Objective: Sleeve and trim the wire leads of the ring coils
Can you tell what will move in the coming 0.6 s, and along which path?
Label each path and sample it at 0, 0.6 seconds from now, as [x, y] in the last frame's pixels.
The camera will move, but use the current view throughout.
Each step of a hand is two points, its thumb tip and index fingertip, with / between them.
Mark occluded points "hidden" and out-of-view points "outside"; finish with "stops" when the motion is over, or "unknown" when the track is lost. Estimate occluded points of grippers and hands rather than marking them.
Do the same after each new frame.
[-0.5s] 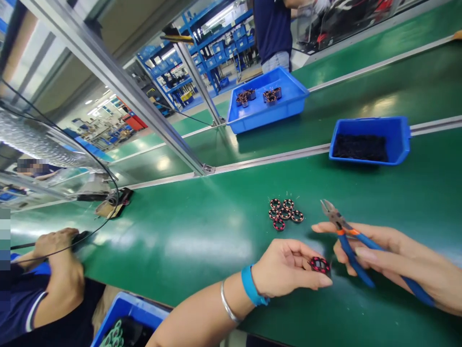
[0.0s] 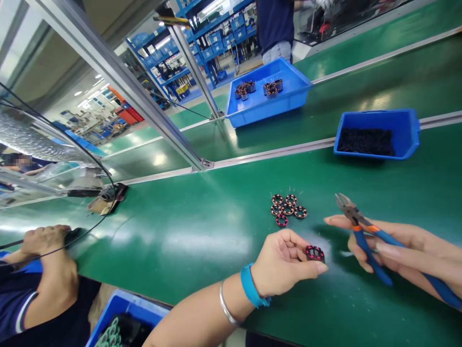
red-wound ring coil: [314, 254] [310, 266]
left hand: [342, 286]/[304, 250] [337, 318]/[315, 257]

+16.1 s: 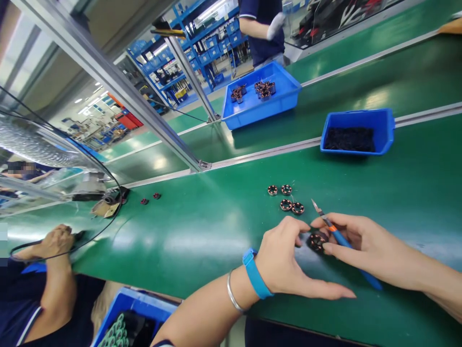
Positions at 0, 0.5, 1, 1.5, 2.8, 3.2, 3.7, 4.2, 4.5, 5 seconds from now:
blue-handled cutting pliers: [332, 227] [337, 225] [343, 217] hidden [339, 248] [347, 260] [356, 239] [361, 265] stops
copper-wound ring coil: [317, 241] [322, 236] [325, 226] hidden [302, 239] [304, 246] [303, 247] [300, 254] stops
left hand: [352, 287]/[312, 237] [321, 253]/[295, 266] [292, 220]/[285, 241] [300, 222]/[283, 227] [320, 260]/[295, 236] [323, 260]/[296, 240] [323, 278]/[304, 242] [315, 275]/[316, 250] [315, 275]/[318, 251] [314, 276]/[319, 252]
right hand: [313, 248]/[309, 235] [315, 242]/[317, 232] [324, 231]/[321, 224] unknown

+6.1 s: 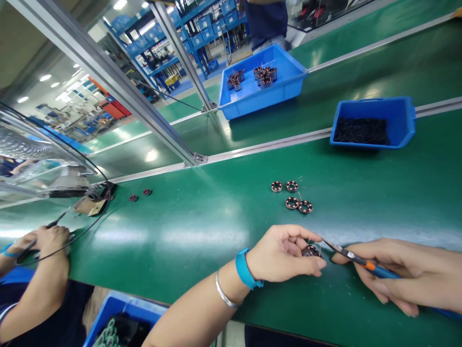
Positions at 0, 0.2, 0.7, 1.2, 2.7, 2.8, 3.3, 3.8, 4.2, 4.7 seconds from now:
blue-handled cutting pliers: [368, 265] [369, 267] [365, 251] [361, 236] [369, 268] [370, 268] [367, 267] [364, 269] [363, 258] [352, 236]
copper-wound ring coil: [312, 253] [313, 254] [240, 229] [173, 213] [173, 213] [173, 213] [173, 213] [173, 213] [173, 213] hidden
copper-wound ring coil: [276, 186] [276, 186] [276, 186] [276, 186] [314, 260] [316, 260] [314, 263] [202, 213] [202, 213] hidden
copper-wound ring coil: [292, 202] [292, 202] [292, 202] [292, 202] [292, 202] [292, 202] [292, 202] [292, 202] [287, 208] [341, 253]
left hand: [337, 271]/[324, 244] [335, 271]/[326, 244] [243, 234]/[242, 223] [275, 202]/[263, 187] [327, 284]/[330, 255] [327, 284]/[331, 255] [325, 286]/[320, 259] [241, 217]/[233, 200] [290, 216]/[286, 209] [353, 268]/[324, 258]

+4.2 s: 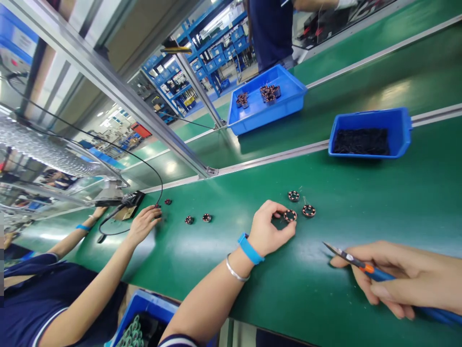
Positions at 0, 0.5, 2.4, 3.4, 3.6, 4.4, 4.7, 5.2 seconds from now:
blue-handled cutting pliers: [366, 267] [349, 244] [361, 224] [380, 279] [380, 280] [377, 273] [378, 283] [377, 284]
copper-wound ring coil: [289, 216] [334, 258] [327, 258] [313, 267] [313, 268] [315, 271] [319, 276] [319, 277]
left hand: [295, 224]/[289, 217] [351, 275]/[324, 264] [356, 298]/[320, 247] [328, 292]/[331, 263] [330, 292]/[332, 264] [331, 303]/[330, 262] [341, 328]/[327, 271] [337, 318]/[333, 273]
right hand: [360, 284]/[325, 264] [325, 262]/[314, 246] [331, 230]/[331, 222] [384, 305]/[346, 278] [386, 312]/[347, 284] [369, 290]/[344, 275] [379, 303]/[352, 287] [376, 308]/[349, 290]

